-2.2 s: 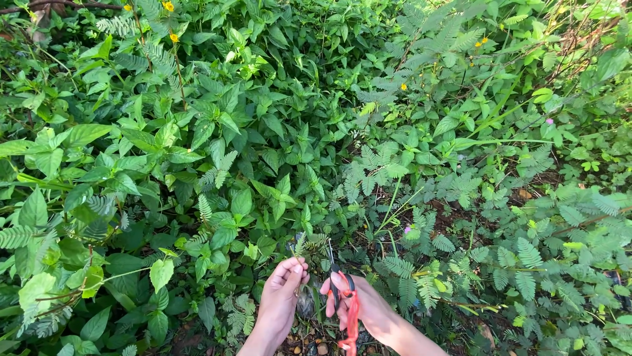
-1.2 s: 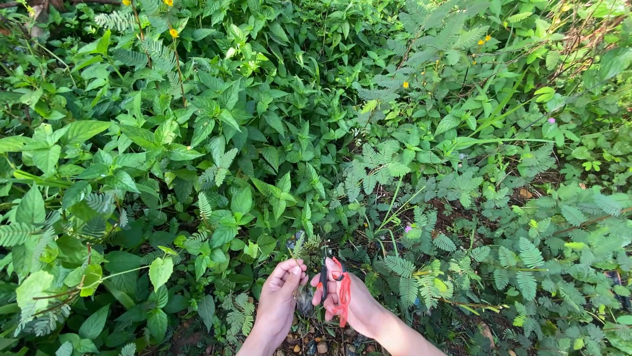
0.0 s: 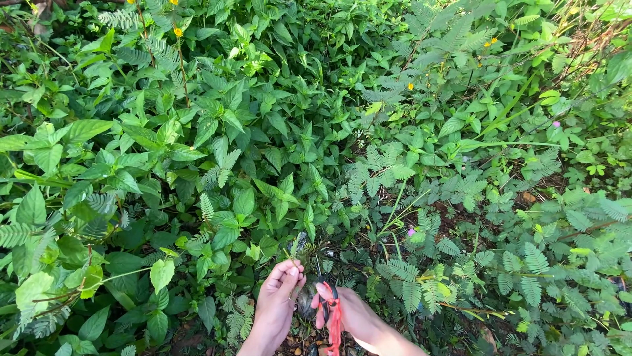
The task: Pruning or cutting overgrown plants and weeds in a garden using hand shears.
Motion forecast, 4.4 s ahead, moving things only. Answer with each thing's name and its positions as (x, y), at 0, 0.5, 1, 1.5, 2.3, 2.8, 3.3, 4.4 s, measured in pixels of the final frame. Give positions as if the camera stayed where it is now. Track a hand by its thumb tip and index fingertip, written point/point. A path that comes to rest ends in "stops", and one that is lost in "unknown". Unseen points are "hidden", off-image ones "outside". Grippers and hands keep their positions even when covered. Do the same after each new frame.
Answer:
black hand shears with red strap: (326, 292) (323, 281) (344, 282) (352, 256) (362, 255) (356, 249) (347, 254) (338, 260)
left hand: (296, 272)/(298, 263) (294, 267)/(296, 255) (300, 257)/(300, 240) (319, 256)/(321, 248) (313, 255)/(318, 248) (315, 258)/(319, 250) (313, 258)/(316, 251) (307, 258)/(311, 252)
right hand: (319, 282)/(312, 307) (318, 285)/(313, 300) (336, 289)/(336, 303) (345, 263)/(338, 272) (351, 272)/(366, 271) (347, 267)/(374, 272) (344, 269)/(365, 271) (337, 274)/(354, 280)

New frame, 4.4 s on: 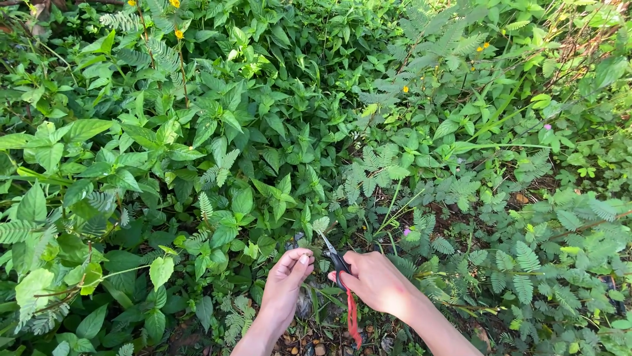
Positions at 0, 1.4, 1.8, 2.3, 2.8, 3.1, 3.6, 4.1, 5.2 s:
black hand shears with red strap: (337, 260) (336, 268) (341, 266) (328, 285) (312, 300) (311, 283) (318, 284) (328, 275) (327, 279)
left hand: (306, 259)/(311, 253) (298, 258)/(304, 253) (294, 257)/(300, 252) (289, 255)/(294, 250) (288, 255)/(292, 250) (292, 260)/(296, 255) (293, 264)/(296, 259) (287, 261)/(291, 256) (284, 265)/(286, 260)
right hand: (336, 274)/(353, 280) (339, 284)/(347, 264) (334, 280)/(350, 287) (321, 294)/(333, 311) (318, 289)/(299, 321) (316, 269)/(296, 297) (318, 271)/(303, 296) (319, 285)/(330, 296) (318, 268)/(311, 291)

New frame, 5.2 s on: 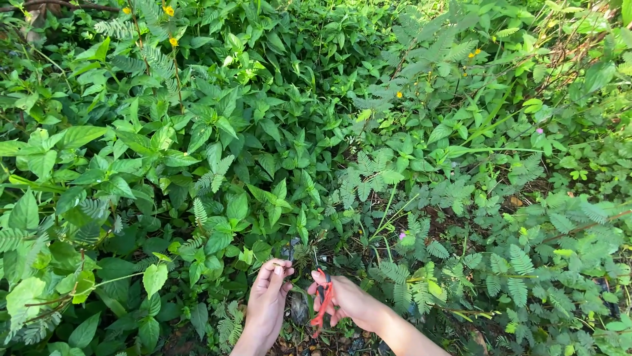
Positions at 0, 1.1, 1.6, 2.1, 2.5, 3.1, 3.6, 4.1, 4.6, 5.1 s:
black hand shears with red strap: (323, 284) (334, 286) (325, 286) (410, 344) (449, 313) (436, 319) (441, 325) (443, 320) (423, 322) (420, 311)
left hand: (280, 270)/(283, 265) (289, 259)/(288, 242) (288, 274)/(289, 260) (353, 287)/(359, 280) (401, 300)/(397, 289) (397, 305)/(394, 293) (401, 312)/(400, 300) (402, 320)/(402, 307) (393, 274)/(389, 263) (394, 271)/(393, 269)
right hand: (313, 273)/(307, 296) (330, 300)/(344, 308) (315, 300)/(324, 308) outside (446, 328)/(472, 344) (422, 323)/(464, 332) (432, 330)/(471, 334) (432, 331)/(471, 336) (420, 338)/(420, 351) (412, 317)/(416, 339)

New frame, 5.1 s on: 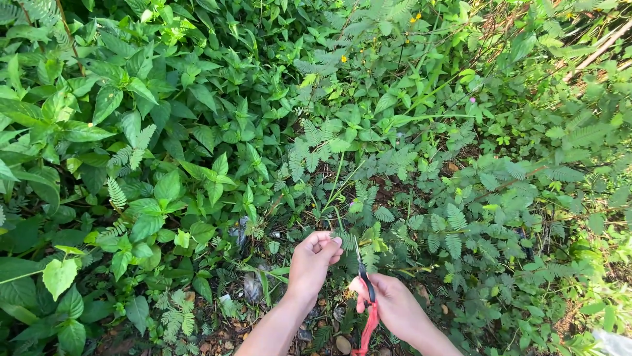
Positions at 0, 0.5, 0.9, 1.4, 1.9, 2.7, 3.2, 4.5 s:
black hand shears with red strap: (363, 275) (389, 290) (367, 281) (365, 272) (367, 294) (362, 271) (368, 271) (347, 273)
left hand: (339, 240)/(338, 238) (328, 246)/(324, 230) (338, 249)/(339, 235) (326, 256)/(329, 241) (334, 272)/(337, 262) (347, 273)/(349, 259) (340, 272)/(343, 258) (328, 252)/(326, 239)
right hand: (356, 282)/(360, 301) (387, 308)/(386, 324) (355, 288)/(348, 294) (357, 280)/(348, 284) (361, 303)/(368, 318) (365, 283)/(389, 287) (368, 287)/(392, 289) (337, 269)/(333, 287)

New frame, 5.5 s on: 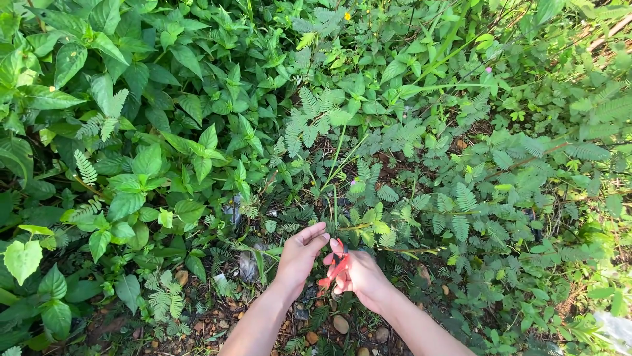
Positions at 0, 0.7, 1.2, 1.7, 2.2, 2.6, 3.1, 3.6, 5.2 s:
black hand shears with red strap: (338, 252) (345, 263) (349, 261) (364, 285) (353, 276) (354, 277) (343, 270) (346, 279) (351, 264)
left hand: (328, 236)/(325, 222) (323, 240)/(321, 223) (323, 244)/(322, 228) (321, 250)/(322, 236) (329, 258)/(324, 248) (327, 263)/(323, 251) (320, 249)/(325, 235) (323, 251)/(321, 237) (304, 278)/(306, 260)
right hand: (333, 241)/(325, 264) (343, 252)/(324, 273) (342, 257)/(333, 267) (361, 280)/(351, 304) (343, 284)/(364, 296) (345, 286)/(363, 298) (334, 270)/(329, 286) (337, 285)/(344, 298) (341, 266)/(359, 288)

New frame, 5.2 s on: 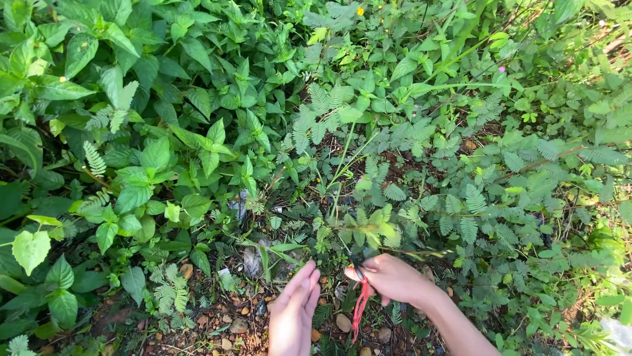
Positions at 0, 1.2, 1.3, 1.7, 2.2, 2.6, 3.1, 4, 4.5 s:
black hand shears with red strap: (355, 265) (346, 272) (359, 286) (386, 284) (390, 268) (385, 266) (378, 265) (370, 269) (423, 271)
left hand: (308, 279)/(310, 260) (342, 348)/(341, 327) (350, 337)/(349, 317) (366, 264)/(360, 256) (361, 254)/(358, 245) (356, 259)/(354, 249) (353, 259)/(347, 247) (340, 267)/(332, 254) (368, 258)/(365, 243)
right hand: (345, 267)/(363, 290) (338, 280)/(342, 296) (351, 292)/(358, 310) (386, 291)/(373, 306) (387, 275)/(384, 292) (378, 269)/(380, 290) (371, 268)/(371, 285) (361, 273)/(371, 291) (419, 281)/(405, 277)

